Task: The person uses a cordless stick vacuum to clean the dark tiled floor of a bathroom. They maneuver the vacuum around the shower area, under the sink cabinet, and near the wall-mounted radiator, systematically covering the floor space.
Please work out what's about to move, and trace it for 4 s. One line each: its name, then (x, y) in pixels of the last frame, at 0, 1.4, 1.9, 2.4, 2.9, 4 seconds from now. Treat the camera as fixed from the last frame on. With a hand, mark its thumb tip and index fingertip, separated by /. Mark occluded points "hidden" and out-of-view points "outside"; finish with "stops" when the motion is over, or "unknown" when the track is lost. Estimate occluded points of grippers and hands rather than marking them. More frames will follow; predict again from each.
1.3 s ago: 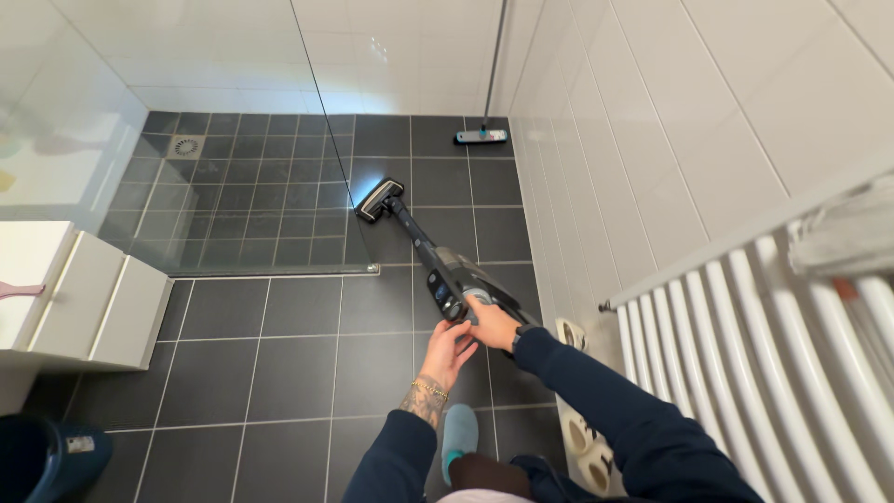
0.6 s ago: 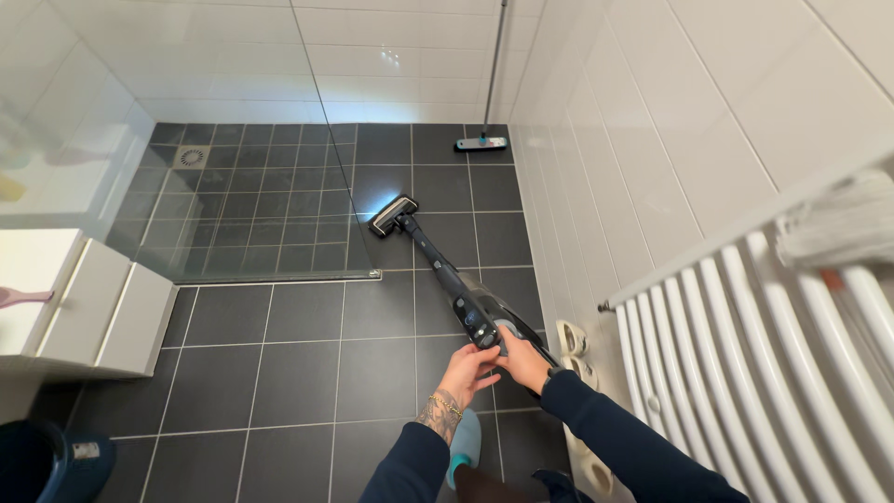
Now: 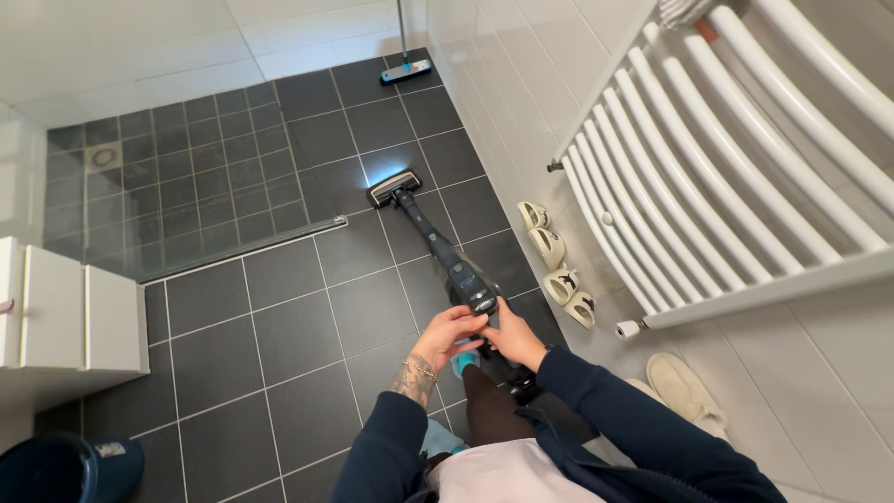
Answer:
black cordless stick vacuum: (458, 274) (430, 107) (389, 15) outside outside outside
long gray-handled floor squeegee: (401, 21) (401, 21) (401, 21) (401, 21) (401, 21) outside
left hand: (481, 318)/(482, 312) (452, 114)/(443, 121) (407, 13)/(403, 24) outside outside outside
right hand: (477, 328)/(487, 305) (441, 140)/(445, 126) (399, 27)/(400, 25) outside outside outside

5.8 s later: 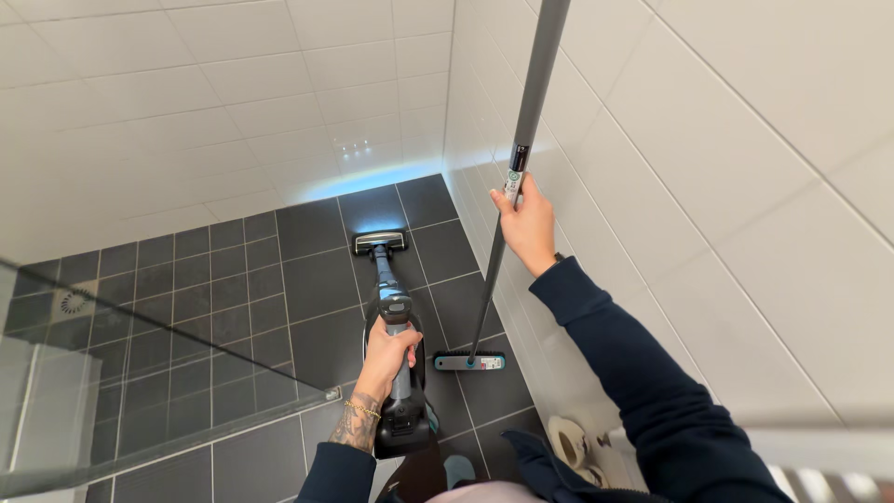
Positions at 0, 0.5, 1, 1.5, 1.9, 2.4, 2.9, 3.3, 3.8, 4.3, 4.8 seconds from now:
black cordless stick vacuum: (394, 310) (384, 374) (381, 364) (416, 298) (439, 267) (450, 244) (432, 278) (417, 342) (382, 429) (412, 383) (435, 314)
long gray-handled floor squeegee: (506, 217) (515, 268) (531, 282) (536, 257) (535, 247) (533, 251) (537, 253) (537, 261) (538, 283) (542, 294) (545, 267)
left hand: (418, 336)/(409, 325) (405, 410)/(398, 395) (396, 412)/(394, 392) (440, 335)/(435, 320) (468, 294)/(461, 280) (479, 266)/(470, 252) (457, 312)/(451, 297) (442, 391)/(436, 374) (394, 501)/(394, 473) (430, 436)/(430, 409) (457, 358)/(454, 338)
right hand: (494, 193)/(510, 191) (495, 264)/(513, 257) (500, 284)/(520, 281) (508, 244)/(526, 237) (516, 224)/(533, 215) (518, 221)/(536, 206) (520, 226)/(539, 214) (518, 248)/(539, 243) (517, 292)/(538, 294) (519, 306)/(541, 310) (523, 255)/(545, 245)

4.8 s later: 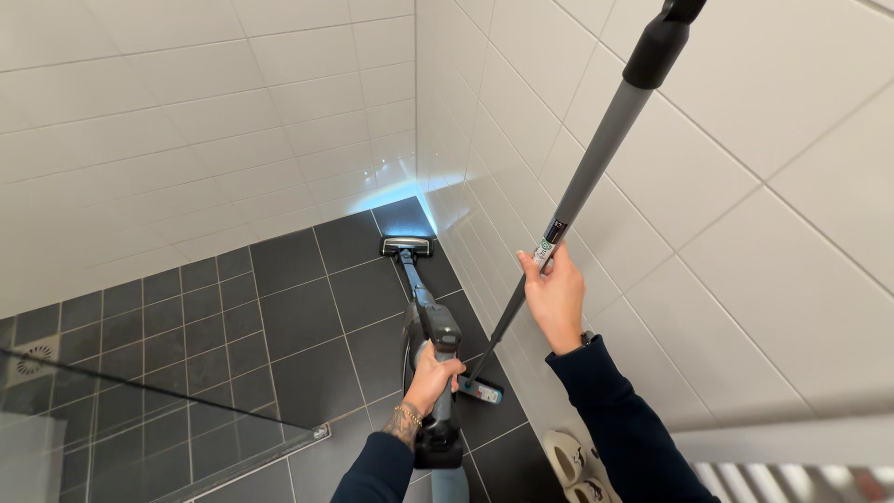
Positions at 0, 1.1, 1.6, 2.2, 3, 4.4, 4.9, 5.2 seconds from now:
black cordless stick vacuum: (434, 324) (442, 241) (428, 259) (387, 320) (348, 280) (372, 134) (376, 118) (379, 125)
long gray-handled floor squeegee: (535, 270) (537, 252) (548, 248) (530, 185) (464, 110) (426, 63) stops
left hand: (461, 366)/(455, 347) (469, 263)/(460, 255) (450, 280)/(445, 275) (398, 352)/(393, 346) (356, 294)/(348, 301) (360, 78)/(363, 131) (352, 84)/(355, 131) (345, 90)/(351, 139)
right hand: (522, 253)/(541, 242) (525, 214)/(535, 216) (534, 213)/(546, 212) (512, 156)/(534, 154) (442, 65)/(467, 65) (416, 13)/(426, 7) (420, 21)/(427, 14) (423, 25)/(433, 22)

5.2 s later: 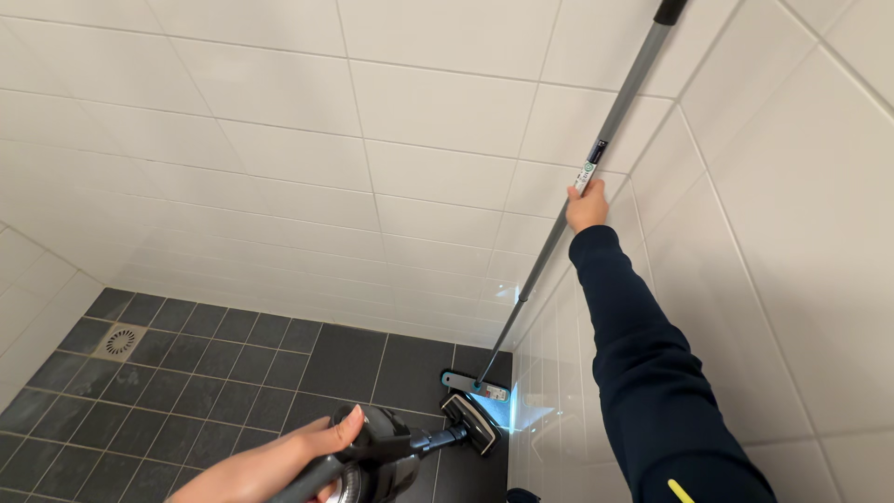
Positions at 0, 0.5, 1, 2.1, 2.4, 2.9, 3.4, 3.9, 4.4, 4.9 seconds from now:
black cordless stick vacuum: (374, 447) (379, 445) (374, 461) outside outside outside outside outside outside outside
long gray-handled floor squeegee: (571, 205) (499, 233) stops
left hand: (351, 378)/(328, 450) (374, 378)/(359, 439) (390, 392)/(388, 445) outside outside outside outside outside outside outside
right hand: (571, 188)/(585, 188) (546, 191)/(577, 179) (519, 225)/(544, 210) outside outside outside outside outside outside outside

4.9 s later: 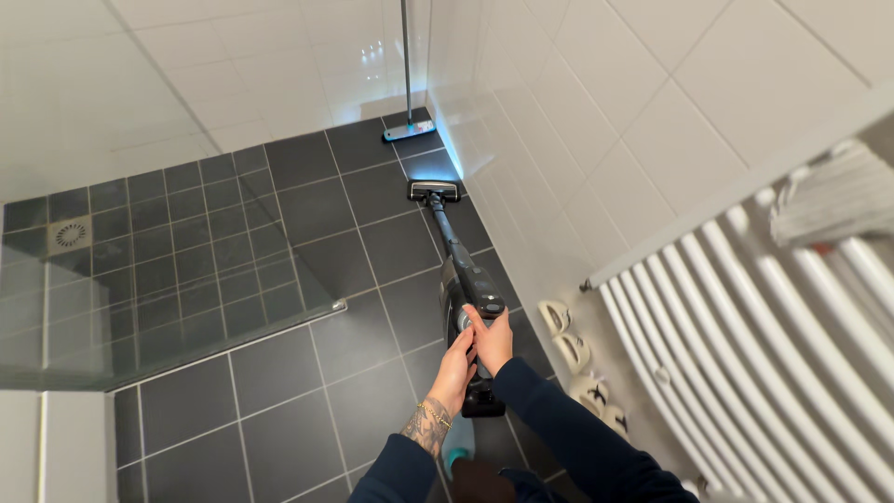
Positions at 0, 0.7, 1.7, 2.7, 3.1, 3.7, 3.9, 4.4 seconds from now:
black cordless stick vacuum: (471, 285) (484, 241) (491, 409) outside outside outside outside outside
left hand: (467, 330)/(475, 325) (482, 282)/(494, 286) (480, 455)/(501, 457) outside outside outside outside outside
right hand: (466, 307)/(483, 307) (476, 271)/(498, 267) (474, 454)/(504, 448) outside outside outside outside outside

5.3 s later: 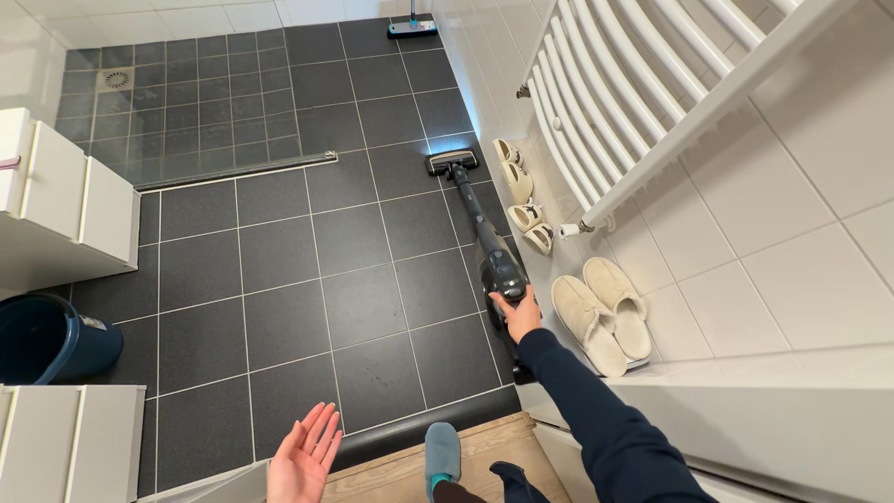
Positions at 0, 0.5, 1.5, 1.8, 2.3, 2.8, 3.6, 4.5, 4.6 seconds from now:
black cordless stick vacuum: (499, 260) (487, 346) outside outside (487, 476) (452, 364) (439, 250) (444, 269) (452, 276)
left hand: (295, 422)/(320, 406) (279, 454)/(310, 436) outside outside outside (256, 433)/(288, 418) (290, 399)/(313, 381) (280, 405)/(304, 385) (284, 398)/(309, 379)
right hand: (491, 295)/(514, 293) (478, 390)/(499, 392) outside outside outside (451, 439)/(475, 411) (447, 298)/(461, 278) (451, 305)/(468, 281) (467, 318)/(480, 291)

